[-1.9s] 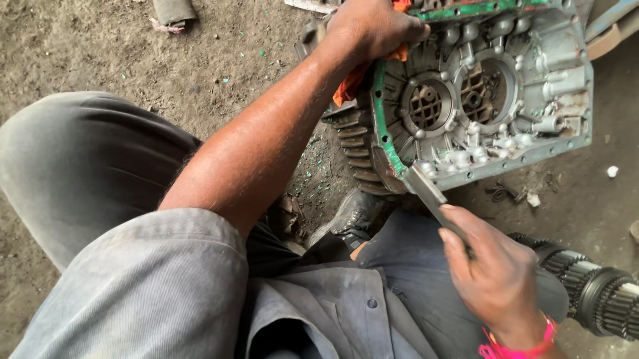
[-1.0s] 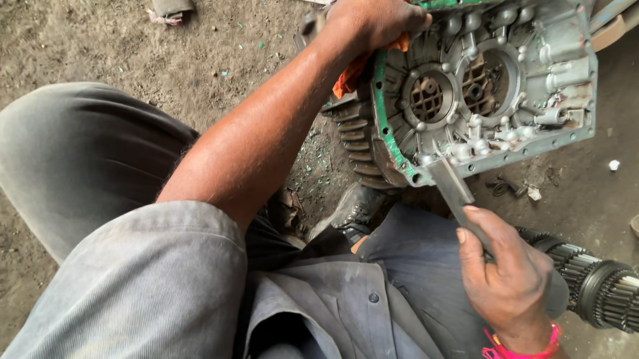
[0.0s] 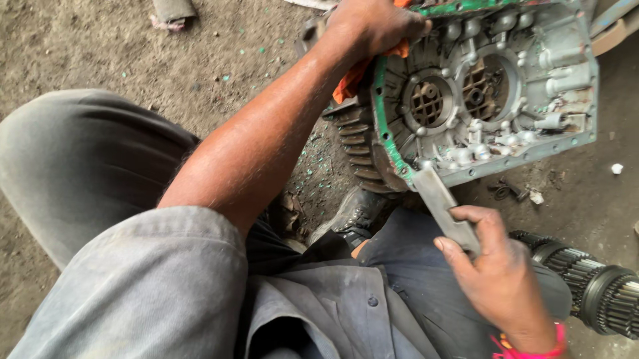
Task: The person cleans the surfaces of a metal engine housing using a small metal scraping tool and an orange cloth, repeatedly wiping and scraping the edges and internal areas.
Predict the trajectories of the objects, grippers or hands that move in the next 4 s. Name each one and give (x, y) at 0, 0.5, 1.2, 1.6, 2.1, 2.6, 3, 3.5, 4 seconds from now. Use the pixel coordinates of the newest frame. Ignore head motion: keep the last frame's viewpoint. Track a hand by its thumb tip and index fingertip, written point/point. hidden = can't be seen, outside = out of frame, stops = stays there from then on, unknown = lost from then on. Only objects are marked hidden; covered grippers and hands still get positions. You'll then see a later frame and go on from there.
metal engine housing with green gasket: (486, 88) (488, 86) (480, 91) (479, 89) (479, 87) (467, 86) (468, 93) (473, 97) (473, 92)
flat notched metal scraper: (446, 210) (462, 212) (439, 213) (437, 212) (422, 184) (430, 207) (427, 210) (411, 185) (430, 213)
orange cloth: (356, 75) (355, 72) (355, 80) (400, 57) (401, 50) (396, 49) (398, 13) (404, 15) (404, 11)
left hand: (426, 23)/(407, 37) (425, 22)/(406, 36) (423, 27)/(404, 40) (428, 23)/(406, 39) (426, 24)/(406, 39) (421, 19)/(399, 31) (419, 29)/(394, 23) (418, 29)/(392, 18) (416, 26)/(393, 6)
right hand: (440, 241)/(461, 213) (466, 247)/(482, 188) (445, 241)/(432, 196) (435, 231)/(433, 195) (426, 210)/(421, 174) (427, 226)/(424, 191) (419, 218)/(416, 181) (412, 200)/(409, 165) (421, 222)/(419, 183)

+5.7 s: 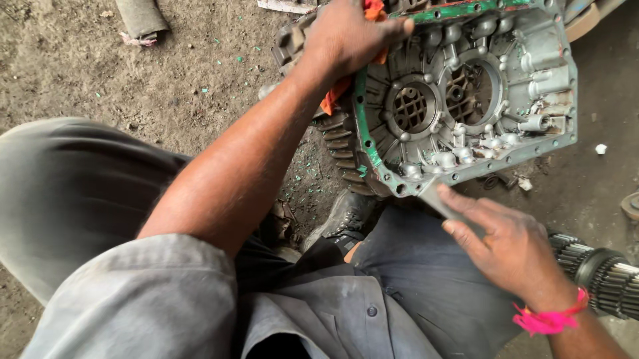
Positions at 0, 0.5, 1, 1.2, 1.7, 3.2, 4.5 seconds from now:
flat notched metal scraper: (451, 209) (426, 201) (416, 201) (392, 177) (381, 162) (387, 186) (399, 191)
orange cloth: (349, 70) (366, 28) (365, 23) (364, 29) (368, 26) stops
left hand: (407, 31)/(371, 9) (386, 48)/(367, 21) (391, 43)/(371, 16) (390, 45)/(370, 16) (393, 45)/(373, 19) (384, 40)/(358, 11) (388, 45)/(359, 20)
right hand: (444, 227)/(442, 190) (420, 217)/(412, 177) (419, 222)/(407, 182) (391, 192)/(385, 156) (379, 181)/(372, 143) (379, 202)/(373, 160) (393, 207)/(388, 166)

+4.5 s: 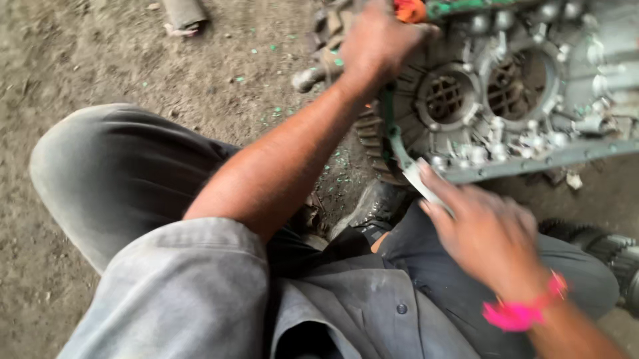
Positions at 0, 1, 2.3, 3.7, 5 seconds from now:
metal engine housing with green gasket: (514, 85) (520, 91) (523, 99) (527, 92) (527, 92)
flat notched metal scraper: (433, 191) (461, 160) (504, 170) (470, 165) (407, 253)
orange cloth: (409, 11) (363, 48) (368, 194) (355, 172) (353, 249)
left hand: (430, 35)/(399, 7) (403, 17)/(371, 19) (394, 147)/(386, 153) (391, 143)/(377, 144) (352, 201)/(364, 203)
right hand: (426, 207)/(423, 165) (456, 186)/(469, 130) (495, 196)/(520, 131) (465, 193)/(477, 138) (404, 257)/(417, 239)

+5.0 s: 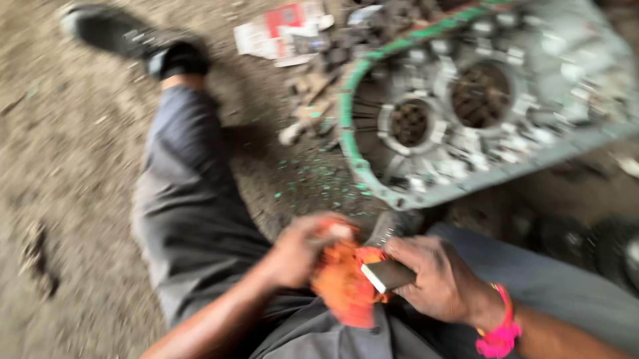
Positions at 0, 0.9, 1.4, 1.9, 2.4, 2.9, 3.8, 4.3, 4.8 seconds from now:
flat notched metal scraper: (393, 273) (375, 232) (430, 182) (430, 176) (412, 167) stops
orange cloth: (345, 279) (266, 240) (317, 254) (317, 242) (340, 250) (347, 262) (369, 259) (347, 262) (347, 256)
left hand: (335, 233)/(349, 232) (228, 236)/(238, 226) (308, 247)/(311, 242) (316, 234)/(316, 233) (337, 246)/(334, 242) (352, 247)/(350, 237) (370, 249)/(373, 248) (349, 256)/(350, 255) (351, 233)/(350, 250)
right hand: (387, 278)/(390, 258) (380, 261)/(373, 214) (435, 203)/(433, 173) (428, 191)/(422, 172) (568, 145)/(564, 145) (521, 171)/(518, 169) (490, 166)/(489, 163) (535, 150)/(536, 146) (420, 179)/(419, 175)

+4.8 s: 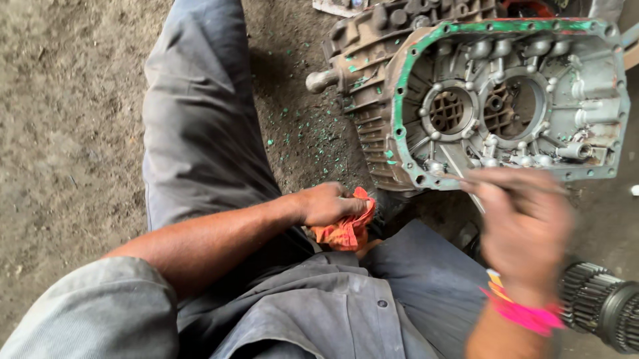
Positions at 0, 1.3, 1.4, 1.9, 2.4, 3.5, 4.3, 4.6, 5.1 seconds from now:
orange cloth: (346, 225) (339, 231) (337, 232) (337, 232) (337, 233) (339, 232) (376, 131) (372, 134) (338, 197)
thin metal blade: (494, 184) (464, 178) (463, 178) (441, 182) (447, 170) (448, 188) (473, 205) (491, 207) (465, 162)
left hand: (363, 206)/(348, 221) (354, 218)/(354, 212) (354, 218)/(354, 211) (355, 217)/(355, 209) (355, 216)/(356, 208) (355, 217)/(356, 210) (409, 184)/(431, 146) (411, 181)/(419, 170) (350, 189)/(349, 154)
right hand: (489, 184)/(493, 180) (449, 173)/(456, 172) (450, 174)/(456, 170) (436, 171)/(442, 170) (439, 167)/(445, 163) (433, 180)/(444, 180) (458, 198)/(476, 197) (474, 202)/(491, 197) (450, 157)/(456, 151)

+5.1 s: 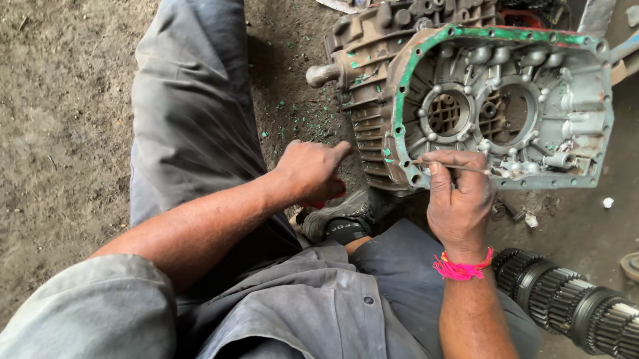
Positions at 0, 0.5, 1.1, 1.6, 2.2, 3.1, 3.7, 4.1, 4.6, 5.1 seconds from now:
orange cloth: (324, 197) (390, 177) (335, 153) (367, 146) (337, 209) (331, 199) (323, 203) (320, 204) (390, 204) (360, 152)
thin metal blade: (451, 167) (435, 154) (438, 169) (444, 189) (442, 170) (474, 192) (482, 214) (462, 187) (480, 181) (482, 175)
left hand: (337, 190)/(337, 155) (392, 183)/(393, 163) (402, 177)/(396, 165) (390, 192)/(394, 175) (348, 194)/(347, 179) (343, 188)/(343, 181) (341, 197)/(343, 186) (340, 198)/(342, 187) (388, 209)/(395, 182) (433, 182)/(431, 177)
right hand: (437, 161)/(443, 156) (424, 154)/(431, 150) (427, 166)/(436, 163) (428, 185)/(437, 184) (426, 166)/(437, 169) (456, 186)/(463, 182) (477, 204)/(483, 206) (450, 182)/(457, 179) (468, 175)/(472, 175) (471, 173)/(473, 172)

